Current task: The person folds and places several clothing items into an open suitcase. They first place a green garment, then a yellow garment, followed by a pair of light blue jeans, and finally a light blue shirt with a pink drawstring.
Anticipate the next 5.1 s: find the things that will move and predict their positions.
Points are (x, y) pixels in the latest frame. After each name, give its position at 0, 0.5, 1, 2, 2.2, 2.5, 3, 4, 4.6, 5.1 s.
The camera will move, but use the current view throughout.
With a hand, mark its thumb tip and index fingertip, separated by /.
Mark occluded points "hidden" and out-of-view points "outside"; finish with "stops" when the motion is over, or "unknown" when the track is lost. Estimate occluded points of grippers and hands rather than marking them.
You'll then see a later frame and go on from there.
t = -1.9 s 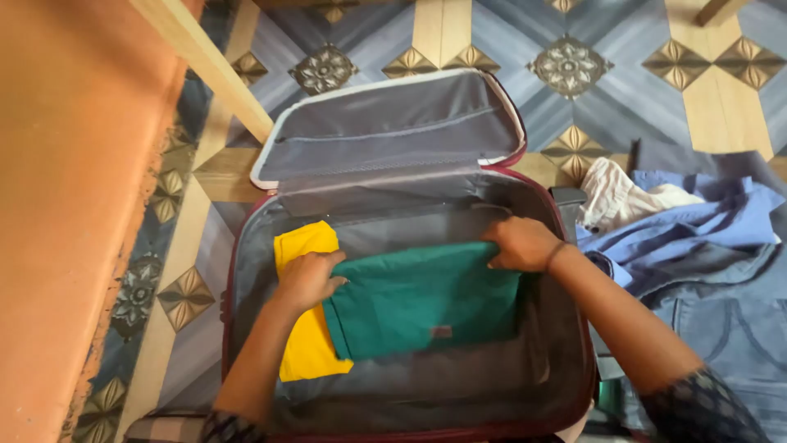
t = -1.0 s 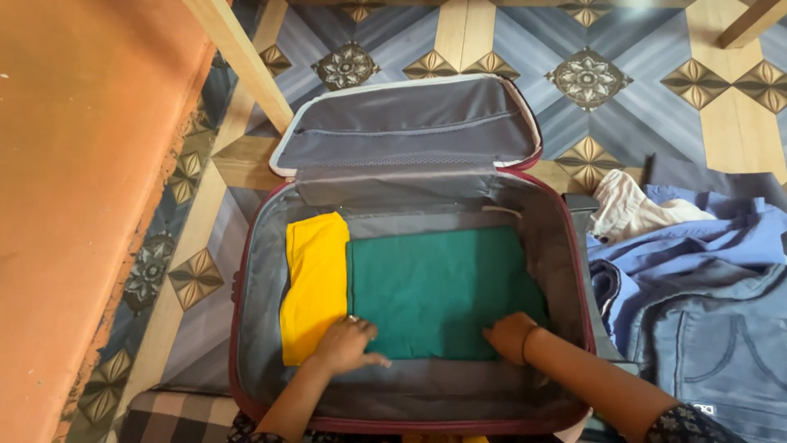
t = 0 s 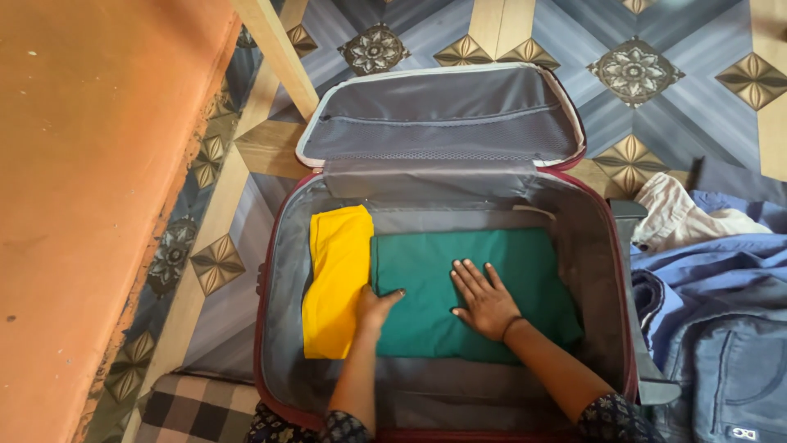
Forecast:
green garment: (467, 293) (474, 295) (471, 300) (450, 306) (455, 313) (455, 314) (453, 311) (456, 312) (454, 311) (445, 310)
left hand: (404, 290)/(392, 281) (418, 303)/(415, 272) (431, 305)/(426, 278) (453, 313)/(428, 263) (453, 316)/(426, 266) (470, 334)/(447, 280) (472, 325)/(470, 279) (453, 296)/(457, 264) (451, 275)/(428, 242) (437, 292)/(434, 263)
right hand: (454, 311)/(455, 272) (456, 314)/(451, 267) (437, 308)/(432, 278) (465, 277)/(451, 290) (481, 291)/(479, 294) (473, 311)/(470, 301) (479, 299)/(479, 303) (447, 381)/(437, 331) (456, 381)/(435, 338) (454, 351)/(445, 361)

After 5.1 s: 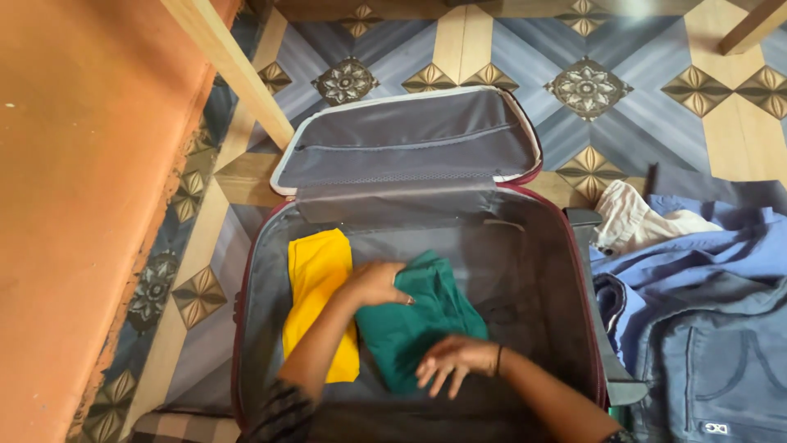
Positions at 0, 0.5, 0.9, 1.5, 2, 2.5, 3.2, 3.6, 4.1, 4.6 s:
green garment: (421, 322) (427, 308) (427, 299) (424, 292) (421, 295) (424, 295) (426, 301) (426, 302) (421, 299) (468, 287)
left hand: (412, 304)/(409, 278) (419, 396)/(429, 390) (439, 361)/(431, 309) (432, 373)/(453, 335) (439, 359)/(453, 335) (431, 356)/(451, 337) (391, 312)/(376, 296) (401, 331)/(379, 302) (404, 334)/(386, 295) (445, 326)/(429, 284)
right hand: (432, 363)/(425, 373) (481, 279)/(475, 282) (457, 306)/(471, 269) (432, 312)/(416, 293) (450, 283)/(457, 249) (478, 273)/(484, 256) (468, 277)/(490, 253) (443, 314)/(483, 279) (441, 317)/(471, 271) (494, 308)/(503, 248)

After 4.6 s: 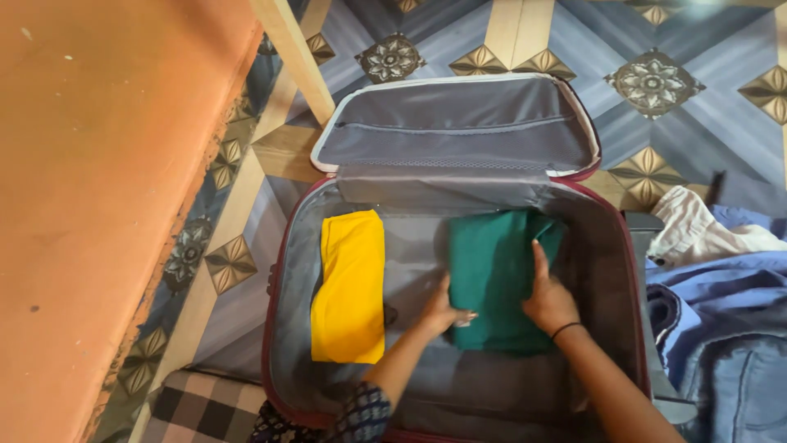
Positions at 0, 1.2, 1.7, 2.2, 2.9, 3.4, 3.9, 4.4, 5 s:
green garment: (502, 281) (528, 266) (538, 269) stops
yellow garment: (349, 288) (375, 290) (473, 288) (462, 294) (442, 293) (410, 293) (408, 290) (422, 293) (432, 294)
left hand: (471, 317)/(457, 272) (373, 285)/(359, 268) (462, 316)/(448, 292) (456, 305)/(430, 271) (444, 310)/(428, 266) (350, 289)/(323, 258) (360, 289)/(343, 261) (355, 282)/(350, 258) (439, 323)/(424, 275)
right hand: (526, 303)/(541, 243) (508, 312)/(505, 284) (479, 307)/(488, 271) (479, 321)/(482, 270) (483, 328)/(475, 285) stops

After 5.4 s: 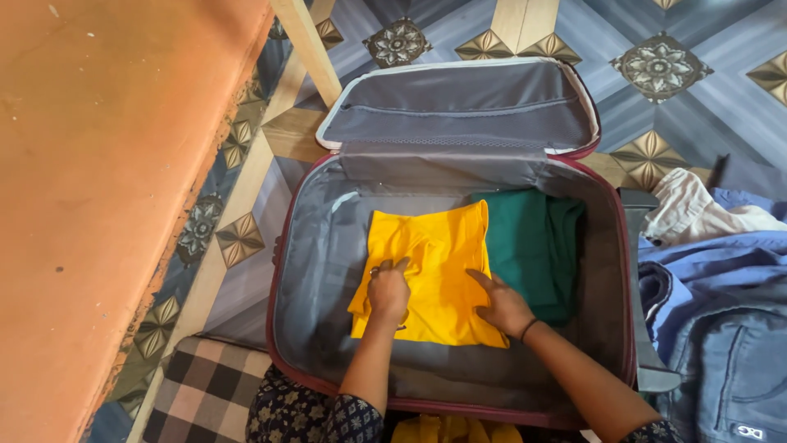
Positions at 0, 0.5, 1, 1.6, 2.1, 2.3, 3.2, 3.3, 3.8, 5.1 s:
yellow garment: (430, 276) (433, 282) (431, 282) (438, 283) (437, 282) (435, 274) (429, 269) (429, 271) (425, 276) (460, 267)
left hand: (399, 276)/(407, 255) (405, 266)/(412, 255) (391, 266)/(361, 251) (430, 267)/(438, 244) (369, 259)/(371, 237) (369, 227)/(363, 216) (373, 265)/(365, 266) (361, 267)/(357, 269) (367, 279)/(359, 276) (479, 288)/(458, 241)
right hand: (478, 310)/(470, 269) (477, 302)/(473, 277) (483, 292)/(480, 272) (467, 286)/(479, 244) (474, 291)/(466, 266) (480, 245)/(481, 223) (434, 292)/(427, 256) (428, 314)/(419, 281) (435, 324)/(431, 285) (465, 267)/(461, 254)

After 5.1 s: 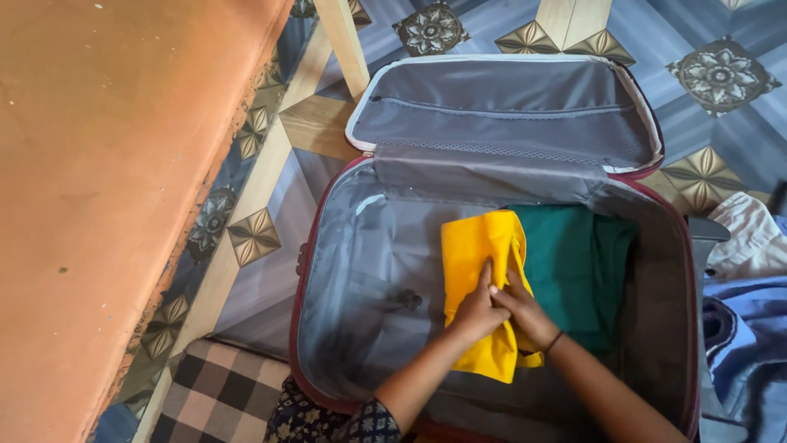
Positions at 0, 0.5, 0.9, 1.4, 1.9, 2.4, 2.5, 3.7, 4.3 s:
yellow garment: (487, 285) (494, 290) (484, 288) (464, 276) (464, 285) (471, 283) (454, 273) (443, 275) (447, 246)
left hand: (507, 310)/(485, 256) (473, 289)/(452, 268) (466, 287)/(435, 267) (445, 270)/(469, 267) (422, 272)/(453, 258) (425, 302)/(434, 271) (413, 280)/(432, 258) (384, 257)/(382, 248) (402, 254)/(386, 240)
right hand: (495, 287)/(488, 270) (520, 289)/(537, 265) (494, 295)/(506, 269) (458, 323)/(468, 263) (461, 301)/(462, 254) (419, 359)/(415, 293) (448, 319)/(454, 263) (491, 289)/(490, 281) (502, 270)/(506, 235)

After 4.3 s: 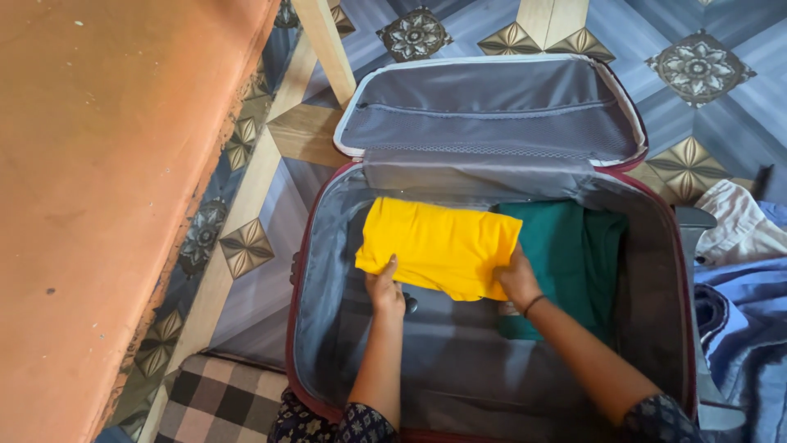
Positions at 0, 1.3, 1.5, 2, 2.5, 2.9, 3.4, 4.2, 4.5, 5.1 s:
left hand: (396, 260)/(379, 247) (375, 251)/(343, 245) (379, 249)/(359, 235) (407, 234)/(410, 216) (409, 235)/(394, 208) (412, 235)/(395, 209) (410, 235)/(394, 210) (405, 242)/(389, 214) (395, 242)/(379, 218) (424, 236)/(398, 212)
right hand: (496, 270)/(498, 236) (502, 256)/(510, 215) (526, 284)/(506, 252) (411, 261)/(410, 232) (427, 261)/(448, 217) (427, 250)/(446, 213) (426, 247)/(439, 210) (443, 253)/(456, 219) (462, 264)/(465, 231) (465, 263)/(464, 233)

